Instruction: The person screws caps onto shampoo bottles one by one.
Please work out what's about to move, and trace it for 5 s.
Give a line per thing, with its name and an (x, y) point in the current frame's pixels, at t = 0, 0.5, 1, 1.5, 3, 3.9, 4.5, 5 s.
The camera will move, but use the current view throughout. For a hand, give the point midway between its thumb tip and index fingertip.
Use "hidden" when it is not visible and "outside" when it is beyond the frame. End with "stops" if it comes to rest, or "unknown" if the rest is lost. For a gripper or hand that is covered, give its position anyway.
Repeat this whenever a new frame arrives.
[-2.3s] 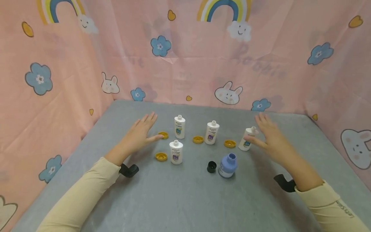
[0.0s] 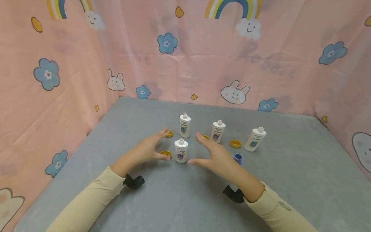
white shampoo bottle with purple label: (181, 152) (181, 152) (181, 152) (181, 152) (194, 145) (197, 147) stops
gold oval bottle cap: (166, 155) (166, 155) (166, 155) (166, 155) (175, 138) (181, 134) stops
left hand: (175, 144) (175, 149) (174, 152) (174, 154) (183, 138) (189, 134) stops
right hand: (197, 147) (192, 149) (189, 149) (185, 150) (196, 143) (199, 144) stops

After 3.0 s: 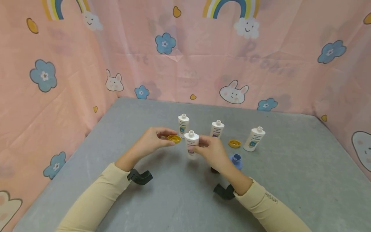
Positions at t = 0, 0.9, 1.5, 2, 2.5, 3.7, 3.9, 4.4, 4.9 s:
white shampoo bottle with purple label: (192, 146) (196, 148) (196, 150) (196, 150) (197, 152) stops
gold oval bottle cap: (174, 139) (180, 134) (180, 135) (180, 135) (180, 134) (185, 139) stops
left hand: (182, 138) (187, 135) (187, 135) (186, 135) (188, 134) (191, 139) (191, 139) (191, 141) (190, 136)

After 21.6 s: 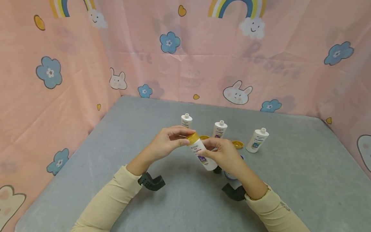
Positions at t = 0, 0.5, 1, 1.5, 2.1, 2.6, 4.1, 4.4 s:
white shampoo bottle with purple label: (202, 155) (201, 156) (199, 156) (199, 149) (194, 149) (191, 150) stops
left hand: (198, 137) (197, 138) (196, 136) (197, 135) (196, 137) (194, 140) (192, 137) (191, 130)
right hand: (203, 150) (202, 150) (201, 148) (202, 142) (199, 144) (198, 145) (200, 143) (207, 136)

